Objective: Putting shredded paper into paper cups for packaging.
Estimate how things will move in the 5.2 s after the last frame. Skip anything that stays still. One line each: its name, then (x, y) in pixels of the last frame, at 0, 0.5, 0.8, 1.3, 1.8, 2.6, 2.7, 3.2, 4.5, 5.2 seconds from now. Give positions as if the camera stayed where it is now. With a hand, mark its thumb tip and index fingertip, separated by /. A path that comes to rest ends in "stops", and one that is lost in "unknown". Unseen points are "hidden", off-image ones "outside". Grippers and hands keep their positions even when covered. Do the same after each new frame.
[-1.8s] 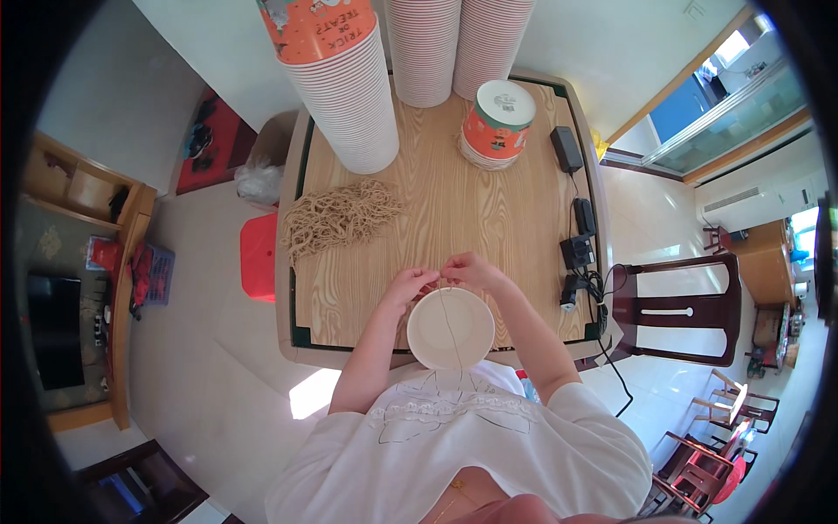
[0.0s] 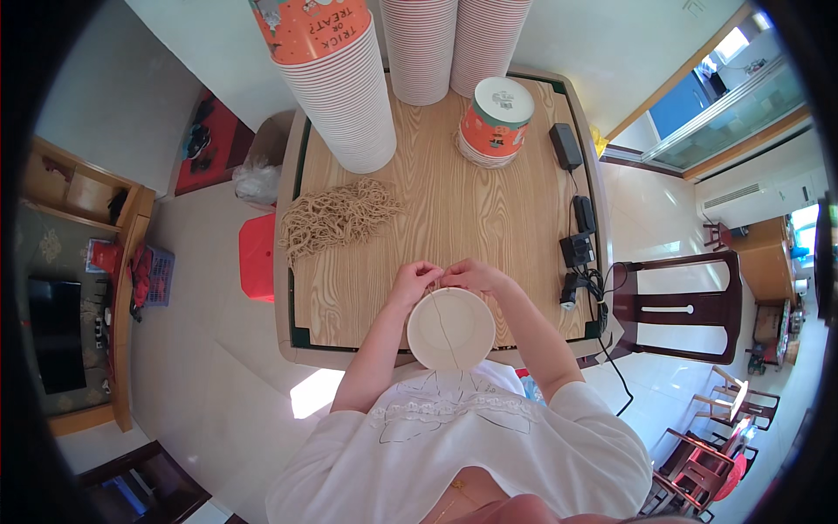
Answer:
orange Halloween paper cup: (450, 329) (450, 330) (452, 331) (452, 329) (451, 319) (428, 273) (429, 255) (497, 212) (503, 114) (532, 126)
piece of brown paper twine: (444, 325) (442, 326) (443, 326) (444, 325) (425, 306) hidden hidden hidden hidden hidden
left hand: (440, 272)/(441, 272) (434, 278)/(435, 279) (433, 277)/(433, 278) (432, 275)/(432, 276) (418, 314)/(418, 294) (384, 279)/(383, 260) (387, 265)/(384, 245) (449, 207)/(439, 192) (470, 153)/(464, 147) (480, 144)/(480, 146)
right hand: (443, 281)/(446, 288) (447, 284)/(447, 290) (449, 285)/(447, 291) (450, 284)/(449, 289) (436, 325)/(429, 300) (465, 265)/(462, 243) (469, 263)/(464, 233) (543, 181)/(535, 181) (538, 120)/(537, 114) (577, 142)/(579, 140)

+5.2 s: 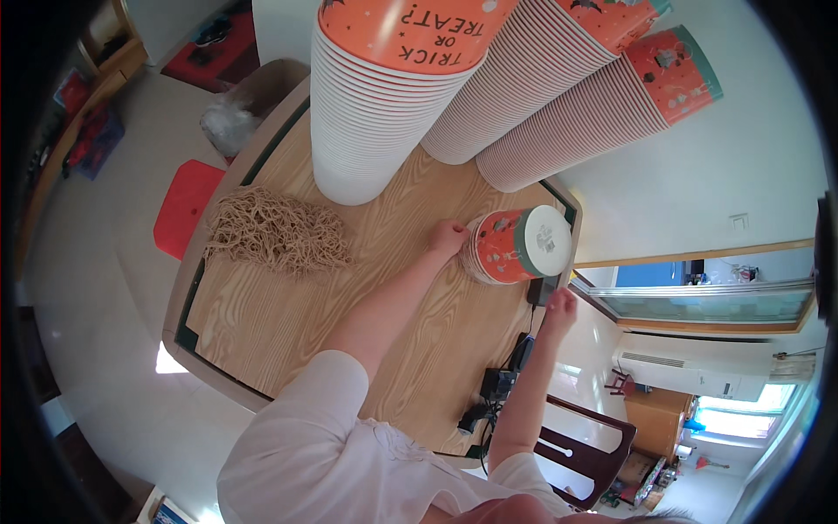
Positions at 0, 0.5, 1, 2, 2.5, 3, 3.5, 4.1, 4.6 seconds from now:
left hand: (462, 230)/(459, 231) (463, 230)/(460, 230) (466, 238)/(463, 237) (471, 245)/(467, 244) (469, 245)/(465, 244) (473, 248)/(467, 249) (465, 245)/(463, 242) (458, 248)/(471, 232) (473, 228)/(478, 211)
right hand: (558, 290)/(561, 288) (536, 273)/(543, 269) (530, 273)/(536, 270) (526, 299)/(526, 294) (482, 283)/(478, 279) (498, 276)/(494, 276) (509, 281)/(504, 279) (507, 276)/(503, 277) (512, 282)/(519, 280)

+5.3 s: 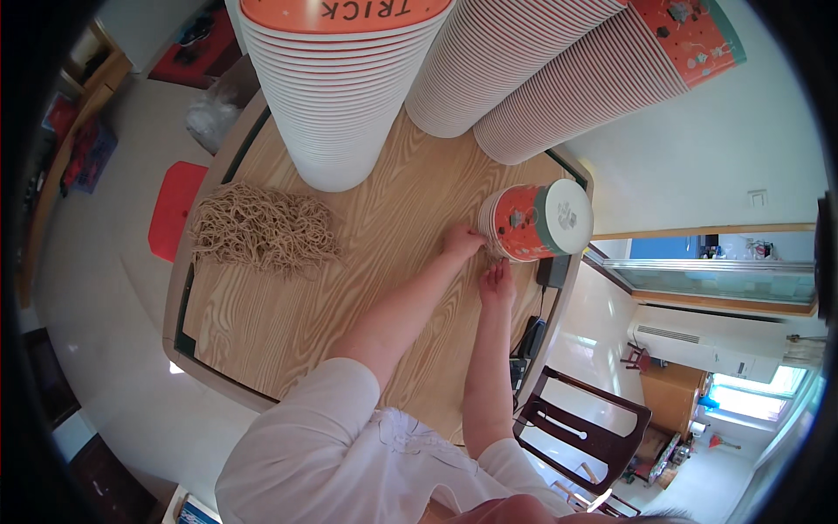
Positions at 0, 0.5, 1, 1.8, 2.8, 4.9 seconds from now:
left hand: (485, 239)/(478, 239) (486, 239)/(480, 241) (487, 239)/(481, 241) (486, 239)/(482, 240) (443, 257)/(439, 257) (354, 295)/(354, 293)

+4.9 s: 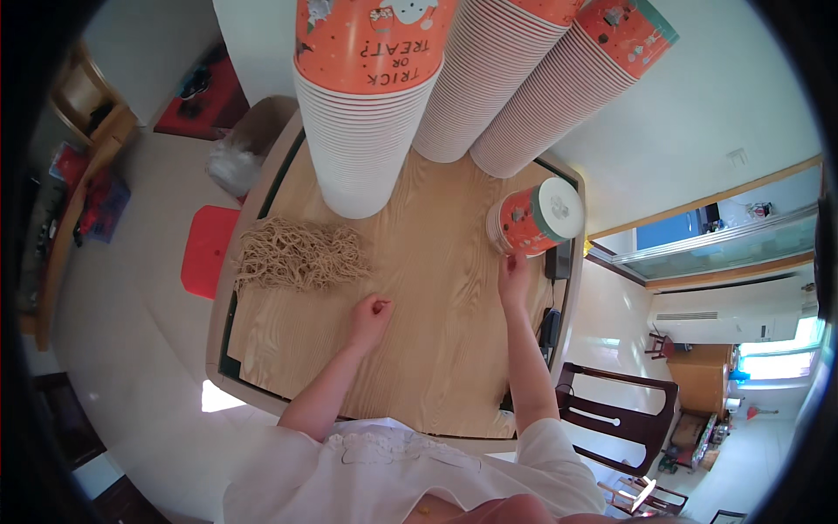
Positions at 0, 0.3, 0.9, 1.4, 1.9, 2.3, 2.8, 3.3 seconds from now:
orange Halloween paper cup: (373, 39) (373, 39) (373, 39) (373, 39) (373, 39) (392, 34) (383, 48) (389, 7)
left hand: (388, 306)/(388, 305) (393, 235)/(389, 229) (297, 63)/(288, 51) (327, 276)/(327, 268) (297, 213)/(298, 206) (317, 40)/(311, 33) (306, 51)/(307, 59) (311, 39)/(314, 49)
right hand: (506, 259)/(508, 252) (508, 246)/(508, 243) (488, 73)/(487, 68) (552, 228)/(549, 211) (550, 173)/(548, 155) (468, 62)/(464, 58) (457, 62)/(455, 70) (462, 52)/(460, 62)

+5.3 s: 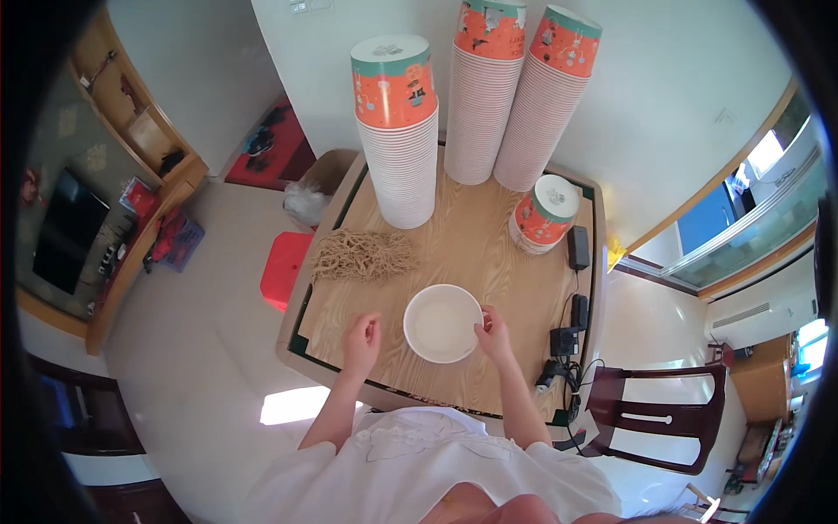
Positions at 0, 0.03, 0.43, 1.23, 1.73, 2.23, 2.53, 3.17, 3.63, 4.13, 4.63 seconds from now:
piece of brown paper twine: hidden hidden hidden hidden hidden (383, 239) (377, 217) (405, 274) (412, 345) (410, 344) (418, 311)
left hand: (377, 325)/(379, 316) (377, 325)/(379, 315) (386, 337)/(383, 317) (385, 338)/(381, 320) (376, 287)/(375, 275) (382, 238)/(381, 236) (376, 205)/(374, 206) (397, 277)/(393, 276) (401, 360)/(397, 360) (376, 368)/(371, 366) (418, 327)/(423, 297)
right hand: (476, 324)/(477, 310) (474, 324)/(476, 310) (489, 341)/(495, 326) (491, 337)/(496, 320) (491, 339)/(497, 321) (492, 340)/(499, 323) (492, 338)/(499, 321) (476, 295)/(465, 297) (431, 323)/(418, 327) (445, 315)/(432, 315) (427, 318)/(422, 304)

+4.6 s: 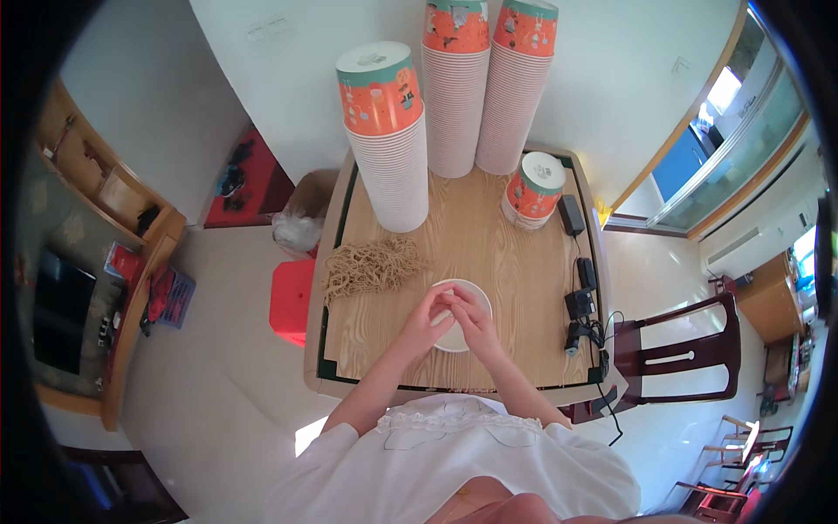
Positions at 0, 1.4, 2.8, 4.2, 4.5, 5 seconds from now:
piece of brown paper twine: (446, 304) (464, 322) (462, 342) (463, 332) (343, 333) (289, 398)
left hand: (451, 318)/(448, 290) (458, 321)/(459, 318) (448, 353)/(447, 350) (455, 336)/(454, 333) (338, 330)/(336, 329) (274, 388)/(265, 388)
right hand: (456, 309)/(448, 296) (470, 319)/(467, 323) (477, 334)/(480, 332) (482, 321)/(485, 319) (490, 320)/(492, 318) (489, 318)/(491, 317)

